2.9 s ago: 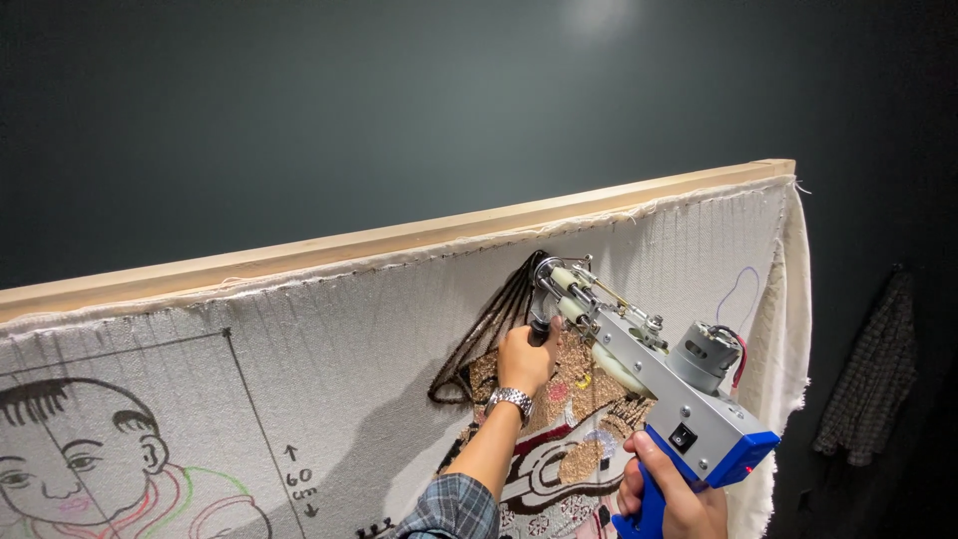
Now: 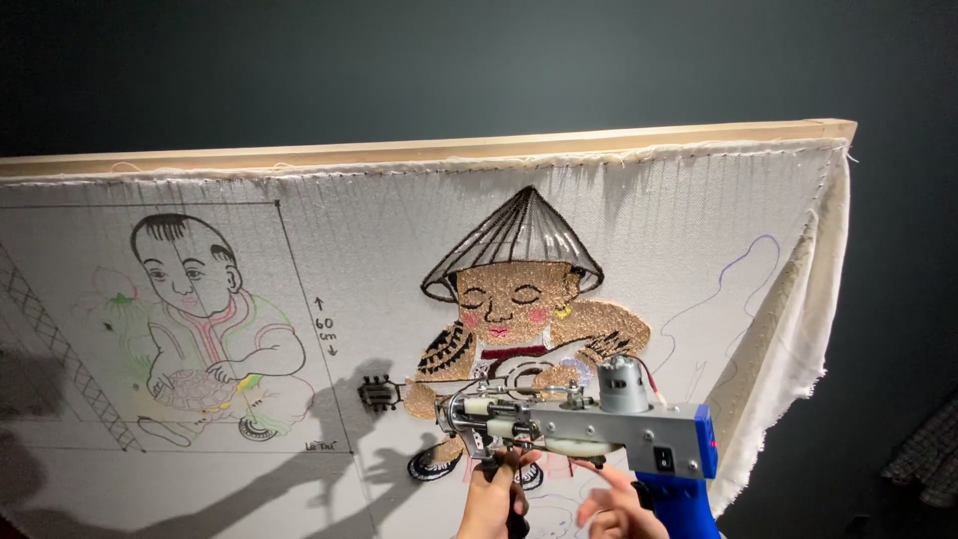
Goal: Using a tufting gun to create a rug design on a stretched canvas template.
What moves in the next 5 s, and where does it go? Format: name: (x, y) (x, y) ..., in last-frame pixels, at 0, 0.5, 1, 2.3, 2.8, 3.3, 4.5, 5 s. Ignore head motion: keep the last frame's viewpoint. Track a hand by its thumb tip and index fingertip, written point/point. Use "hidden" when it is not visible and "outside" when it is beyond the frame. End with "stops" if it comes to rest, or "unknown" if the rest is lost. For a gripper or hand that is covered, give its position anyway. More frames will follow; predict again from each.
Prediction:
silver and blue tufting gun: (591, 425) (440, 363) (327, 362) (607, 394) (647, 410) (685, 395) (665, 374) (622, 367)
left hand: (511, 450)/(521, 453) (381, 401)/(393, 407) (287, 406)/(300, 402) (507, 372)/(516, 375) (556, 375)/(560, 386) (599, 348)/(599, 362) (593, 339)/(601, 351) (577, 334)/(573, 331)

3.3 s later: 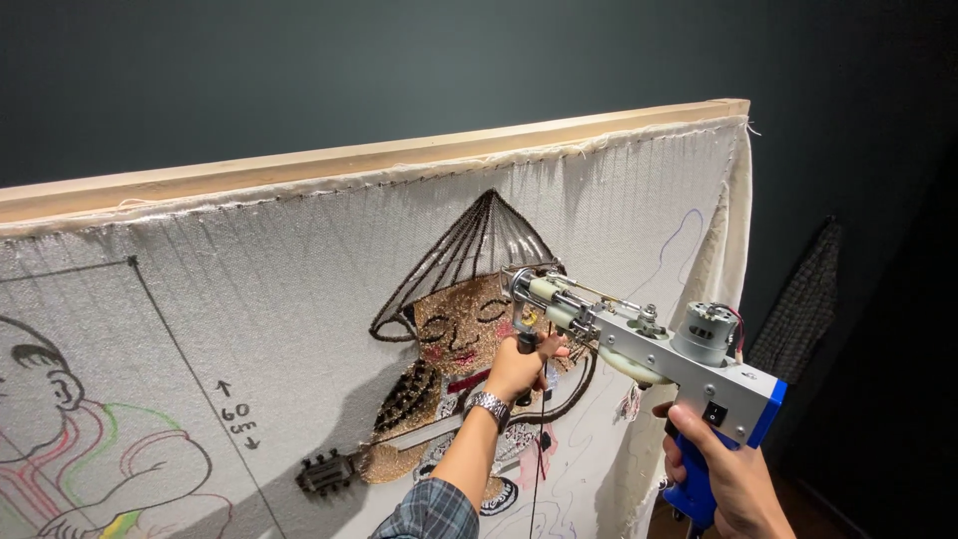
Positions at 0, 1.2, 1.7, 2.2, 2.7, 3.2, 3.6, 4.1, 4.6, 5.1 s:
silver and blue tufting gun: (662, 359) (635, 345) (594, 350) (584, 354) (586, 355) (589, 355) stops
left hand: (557, 337)/(554, 351) (545, 329)/(549, 338) (527, 328)/(517, 326) (515, 319)/(511, 321) (514, 313)/(512, 325) (515, 311)/(514, 317) (516, 306)/(516, 320) (516, 310)/(514, 311) (515, 303)/(514, 309) (516, 300)/(512, 299)
right hand: (674, 410)/(670, 421) (648, 396)/(648, 410) (587, 397)/(594, 408) (571, 400)/(579, 411) stops

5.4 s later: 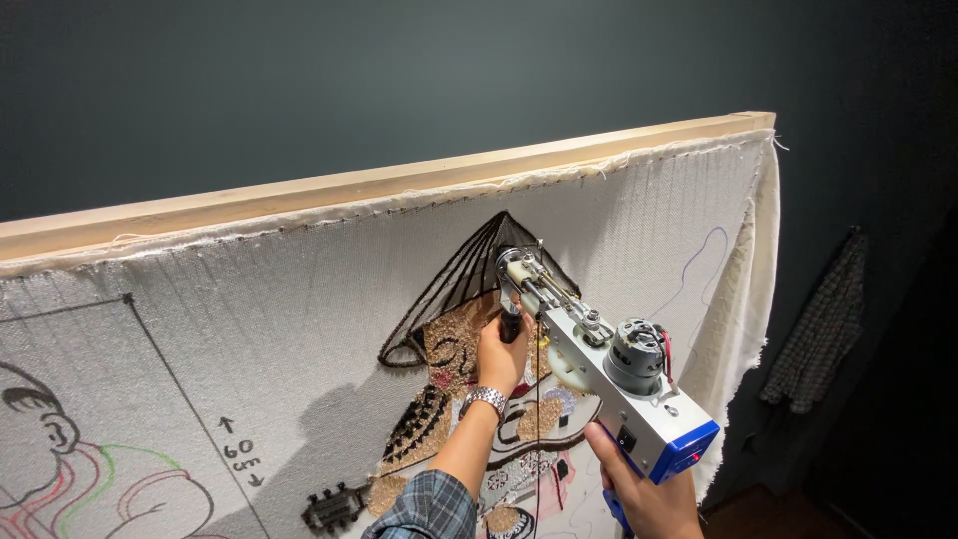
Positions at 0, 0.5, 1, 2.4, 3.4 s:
silver and blue tufting gun: (609, 371) (616, 365) (617, 359) (632, 341) (693, 443)
left hand: (527, 320)/(525, 315) (532, 310)/(529, 308) (533, 305)/(532, 305) (543, 281)/(543, 282) (579, 423)/(577, 417)
right hand: (590, 432)/(599, 446) (597, 428)/(603, 439) (599, 421)/(605, 434) (613, 398)/(623, 410) (716, 509)/(706, 475)

